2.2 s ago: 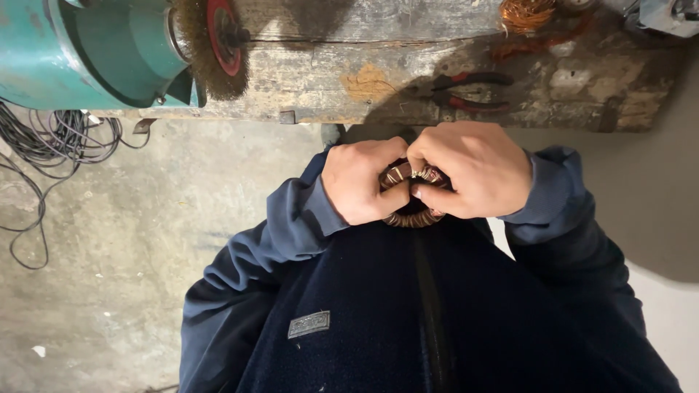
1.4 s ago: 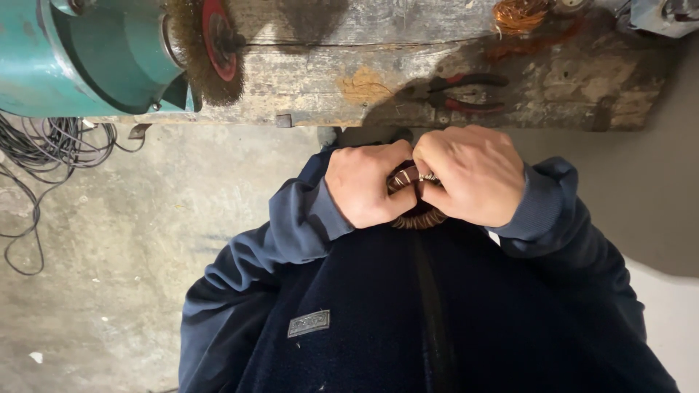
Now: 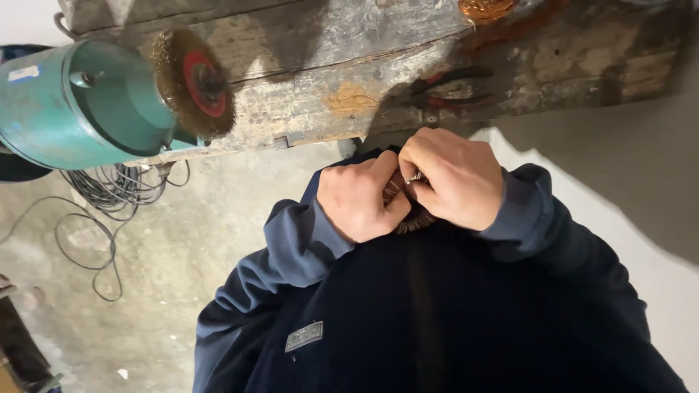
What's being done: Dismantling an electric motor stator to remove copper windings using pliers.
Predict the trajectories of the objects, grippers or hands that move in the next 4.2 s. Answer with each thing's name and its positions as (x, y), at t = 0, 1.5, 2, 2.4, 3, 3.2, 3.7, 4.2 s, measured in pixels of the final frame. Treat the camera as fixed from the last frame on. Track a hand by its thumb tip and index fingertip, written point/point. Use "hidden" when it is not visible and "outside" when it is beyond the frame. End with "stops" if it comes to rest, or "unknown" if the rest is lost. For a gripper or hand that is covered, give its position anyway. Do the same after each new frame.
copper winding ring laced with white string: (411, 201) (324, 246) (330, 250) (341, 256) (351, 263) (358, 266) (347, 260) (356, 260)
red and black cutting pliers: (433, 92) (438, 170) (409, 168) (392, 181) (402, 184) (407, 178) (408, 188) (421, 188)
left hand: (403, 192)/(394, 178) (292, 229)/(367, 223) (305, 221)/(373, 242) (328, 225)/(369, 253) (353, 230)/(381, 258) (368, 235)/(382, 259) (345, 228)/(384, 255) (367, 232)/(384, 267)
right hand: (413, 179)/(415, 169) (417, 182)/(420, 157) (412, 167)/(366, 165) (392, 191)/(335, 193) (390, 194)/(370, 183) (392, 188)/(384, 177) (400, 189)/(355, 186) (406, 183)/(404, 176)

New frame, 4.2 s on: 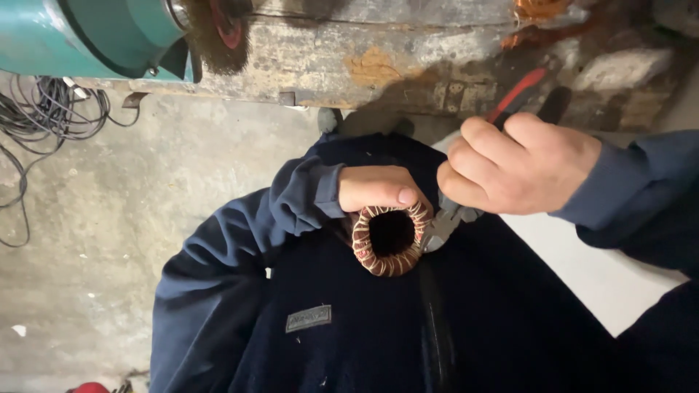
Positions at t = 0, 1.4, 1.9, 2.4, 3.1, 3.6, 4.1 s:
red and black cutting pliers: (483, 169) (501, 180) (498, 180) (490, 199) (480, 198) (474, 205) (483, 198)
left hand: (415, 206)/(414, 246) (425, 202)/(424, 236) (424, 202)/(419, 238) (405, 196)/(413, 225) (411, 190)/(401, 209) (410, 188)/(405, 207) (420, 184)/(400, 209)
right hand: (462, 162)/(465, 154) (486, 163)/(485, 152) (481, 173)/(474, 154) (486, 185)/(484, 170) (466, 191)/(477, 175) (466, 203)/(467, 185) (467, 186)/(483, 173)

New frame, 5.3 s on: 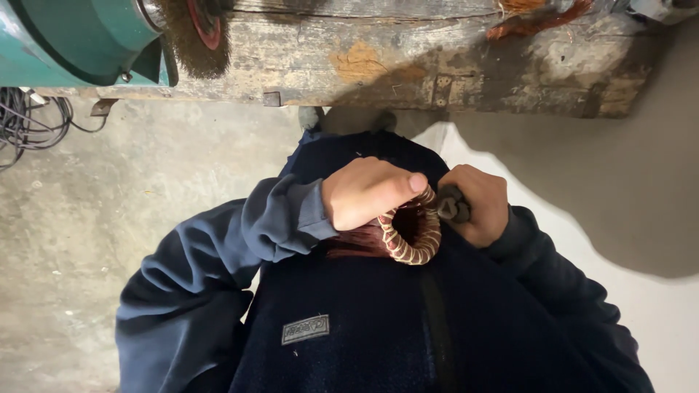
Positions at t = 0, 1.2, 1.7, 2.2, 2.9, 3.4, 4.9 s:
copper winding ring laced with white string: (405, 226) (389, 243) (406, 252) (413, 230) (414, 219) (415, 215) (371, 338)
red and black cutting pliers: (453, 204) (502, 206) (508, 202) (540, 195) (501, 189) (528, 186) (375, 262)
left hand: (420, 179)/(402, 208) (380, 219)/(413, 212) (400, 246)/(422, 222) (420, 210)/(422, 204) (422, 181)/(414, 198) (424, 187)/(416, 197) (334, 354)/(372, 298)
right hand: (438, 210)/(444, 189) (490, 199)/(487, 179) (487, 195)/(497, 169) (538, 173)/(536, 160) (513, 183)/(512, 178) (530, 180)/(526, 152) (379, 255)/(339, 265)

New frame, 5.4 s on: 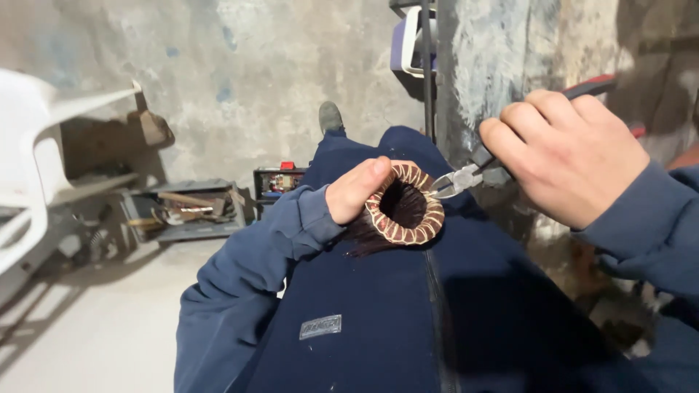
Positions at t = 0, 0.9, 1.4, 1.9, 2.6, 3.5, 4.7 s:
copper winding ring laced with white string: (403, 205) (456, 159) (470, 274) (479, 277) (494, 242) (518, 299) (498, 328)
red and black cutting pliers: (511, 153) (426, 58) (436, 168) (461, 167) (469, 211) (483, 188) (507, 227)
left hand: (384, 157)/(429, 189) (426, 151)/(436, 140) (463, 309)/(447, 230) (451, 316)/(461, 239) (464, 267)/(476, 223) (507, 343)/(486, 254) (582, 340)/(497, 321)
right hand: (521, 152)/(495, 127) (403, 93)/(410, 78) (428, 155)/(387, 180) (461, 152)/(424, 180) (445, 221)/(451, 213) (490, 191)/(467, 203) (504, 215)/(466, 236)

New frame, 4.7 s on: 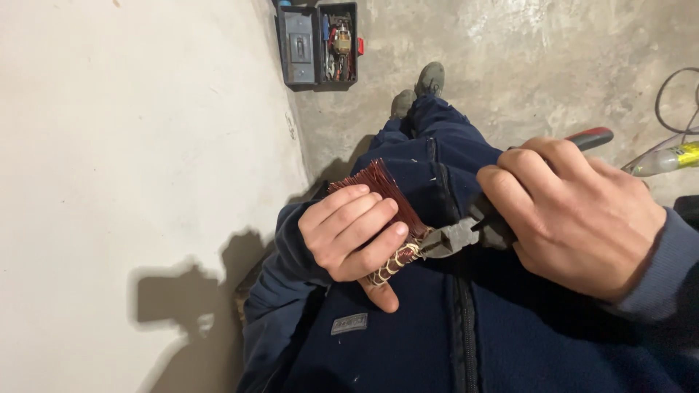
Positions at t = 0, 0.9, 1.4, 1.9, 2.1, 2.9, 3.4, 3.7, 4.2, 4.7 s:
copper winding ring laced with white string: (384, 224) (400, 222) (409, 232) (415, 234) (416, 233) (408, 219) (405, 230) (404, 228) (407, 236) (412, 239)
red and black cutting pliers: (508, 213) (501, 213) (476, 223) (475, 222) (477, 221) (496, 181) (473, 165) (474, 162) (471, 190) (468, 206)
left hand: (399, 312)/(397, 220) (408, 292)/(409, 209) (390, 275)/(412, 200) (386, 263)/(420, 199) (400, 252)/(424, 202) (378, 215)/(424, 184) (375, 220)/(429, 205) (371, 211)/(432, 206) (372, 218)/(431, 213) (382, 227)/(432, 215)
right hand: (519, 207)/(491, 172) (503, 208)/(500, 188) (480, 240)/(460, 218) (481, 240)/(460, 219) (478, 238)/(465, 214) (491, 199)/(473, 171) (467, 170)/(453, 136) (463, 160)/(456, 133) (448, 173)/(456, 163) (456, 207)/(453, 184)

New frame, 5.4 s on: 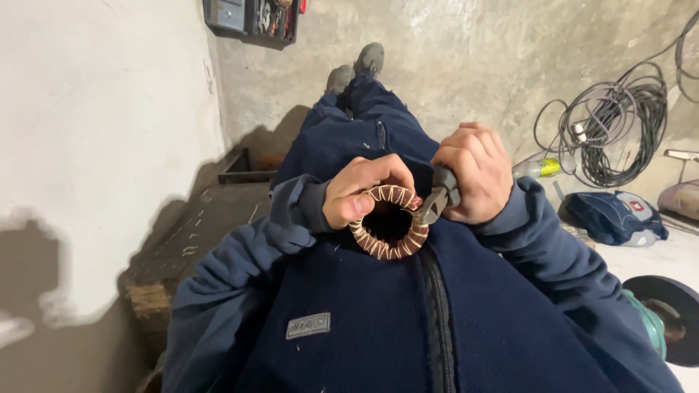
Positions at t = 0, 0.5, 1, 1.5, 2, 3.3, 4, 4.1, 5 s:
copper winding ring laced with white string: (388, 222) (387, 224) (382, 224) (381, 224) (391, 215) (397, 222) (391, 205) (393, 202) (395, 189)
red and black cutting pliers: (443, 188) (432, 194) (475, 163) (480, 159) (497, 166) (465, 174) (490, 176) (488, 170) (464, 159)
left hand: (368, 206)/(405, 193) (366, 207)/(402, 194) (360, 214)/(399, 196) (358, 210)/(395, 193) (371, 200)/(401, 184) (379, 216)/(400, 189) (395, 258)/(380, 181) (397, 241)/(380, 171) (406, 225)/(383, 159)
right hand: (431, 181)/(438, 156) (417, 194)/(422, 174) (458, 173)/(458, 150) (470, 164)/(465, 131) (484, 156)/(483, 123) (464, 172)/(461, 134) (484, 181)/(477, 135) (485, 170)/(480, 128) (464, 159)/(466, 139)

